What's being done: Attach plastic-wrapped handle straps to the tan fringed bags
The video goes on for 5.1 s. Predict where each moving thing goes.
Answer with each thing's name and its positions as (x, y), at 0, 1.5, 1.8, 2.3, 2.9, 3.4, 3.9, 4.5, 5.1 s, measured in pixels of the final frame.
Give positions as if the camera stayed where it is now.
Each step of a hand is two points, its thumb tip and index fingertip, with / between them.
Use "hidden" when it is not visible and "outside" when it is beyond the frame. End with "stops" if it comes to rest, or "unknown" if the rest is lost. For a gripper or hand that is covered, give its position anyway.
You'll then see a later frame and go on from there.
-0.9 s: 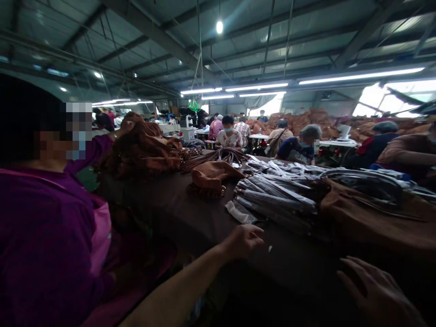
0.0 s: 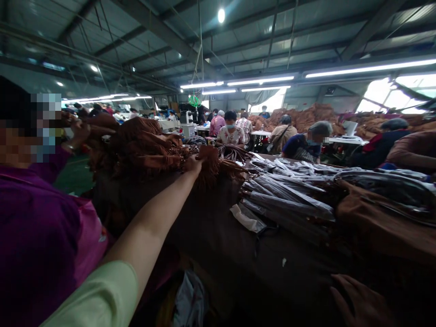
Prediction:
tan fringed bag: (206, 167) outside outside outside outside outside outside outside outside
left hand: (207, 157)/(202, 158) (273, 326)/outside (265, 323)/(266, 325) outside/(294, 310) outside/(284, 316) outside/(277, 300) outside/(285, 312) outside/(289, 322) outside/(287, 319)

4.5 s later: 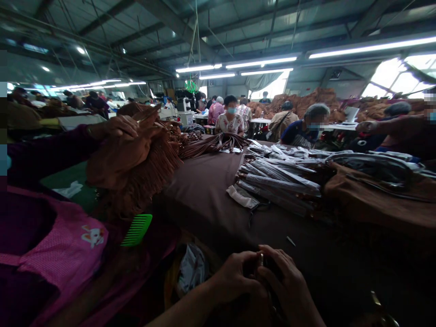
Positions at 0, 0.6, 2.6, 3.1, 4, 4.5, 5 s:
tan fringed bag: (255, 307) (256, 313) (268, 313) (268, 310) (273, 311) (270, 320) (268, 322)
left hand: (269, 302)/(269, 265) (271, 306)/(268, 263) (283, 306)/(281, 278) (283, 293)/(279, 280) (285, 303)/(270, 283) (286, 311)/(272, 289) (279, 307)/(270, 285)
right hand: (262, 266)/(259, 252) (264, 272)/(262, 255) (277, 285)/(281, 298) (274, 277)/(278, 292) (271, 271)/(281, 291) (274, 279)/(274, 286) (273, 287)/(272, 284)

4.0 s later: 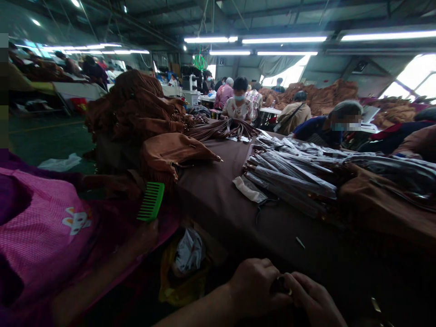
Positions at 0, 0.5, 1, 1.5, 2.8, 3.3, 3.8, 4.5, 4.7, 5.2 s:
tan fringed bag: (279, 315) (275, 322) (274, 324) outside hidden hidden hidden outside outside outside
plastic-wrapped handle strap: hidden hidden hidden hidden hidden (288, 183) (312, 218) (335, 324) outside hidden
left hand: (294, 309)/(277, 284) (292, 315)/(277, 289) (286, 311)/(276, 285) (286, 312)/(271, 289) (284, 302)/(276, 291) (184, 182)/(190, 190) (281, 307)/(271, 298) outside/(271, 310) outside/(274, 312) outside/(273, 320)
right hand: (282, 275)/(290, 296) (286, 284)/(282, 289) (283, 291)/(279, 286) (283, 295)/(281, 308) (267, 185)/(267, 188) (247, 175)/(251, 176) (273, 181)/(271, 197) (274, 290)/(292, 307) (275, 297)/(294, 311) (278, 313)/(299, 321)

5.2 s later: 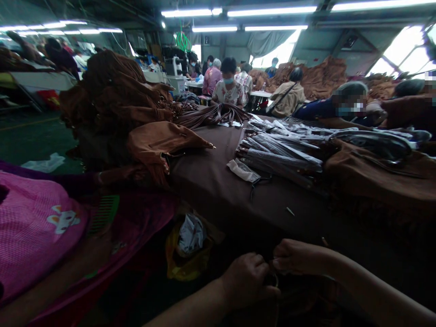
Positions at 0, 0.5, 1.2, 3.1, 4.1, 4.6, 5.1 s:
tan fringed bag: (290, 304) (288, 309) (296, 313) (307, 298) (311, 277) (294, 301) (303, 299)
plastic-wrapped handle strap: hidden hidden hidden (275, 298) (279, 285) (315, 250) (324, 220)
left hand: (280, 300)/(268, 274) (277, 295)/(265, 275) (285, 314)/(269, 284) (273, 303)/(264, 295) (279, 299)/(268, 288) (272, 229)/(262, 209) (306, 230)/(282, 222)
right hand: (271, 266)/(288, 270) (272, 280)/(291, 285) (276, 273)/(282, 289) unknown

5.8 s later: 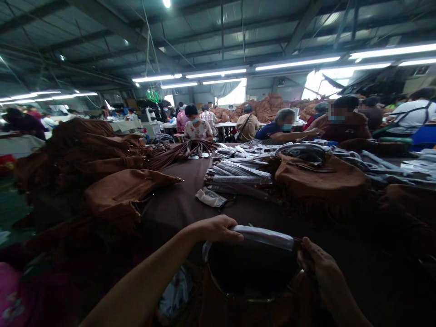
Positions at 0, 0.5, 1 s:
tan fringed bag: (251, 305) (257, 305) (260, 302)
plastic-wrapped handle strap: (259, 235) (230, 228) (227, 229)
left hand: (244, 242)/(233, 237) (297, 252)/(285, 249) (300, 262)/(289, 261)
right hand: (302, 237)/(305, 260) (316, 248)/(295, 248) (298, 259)/(291, 269)

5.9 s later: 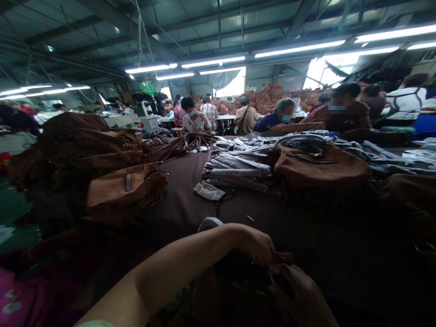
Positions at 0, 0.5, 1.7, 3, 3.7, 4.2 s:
tan fringed bag: (235, 304) (233, 298) (228, 298) (231, 307) stops
left hand: (283, 283)/(271, 269) (284, 263)/(269, 262) (270, 261)/(265, 259) (287, 281)/(272, 269) (278, 285)/(268, 275) (280, 275)/(268, 270)
right hand: (273, 282)/(270, 271) (272, 270)/(271, 257) (271, 268)/(272, 256) (272, 283)/(269, 275) (268, 281)/(269, 279) (267, 285)/(270, 274)

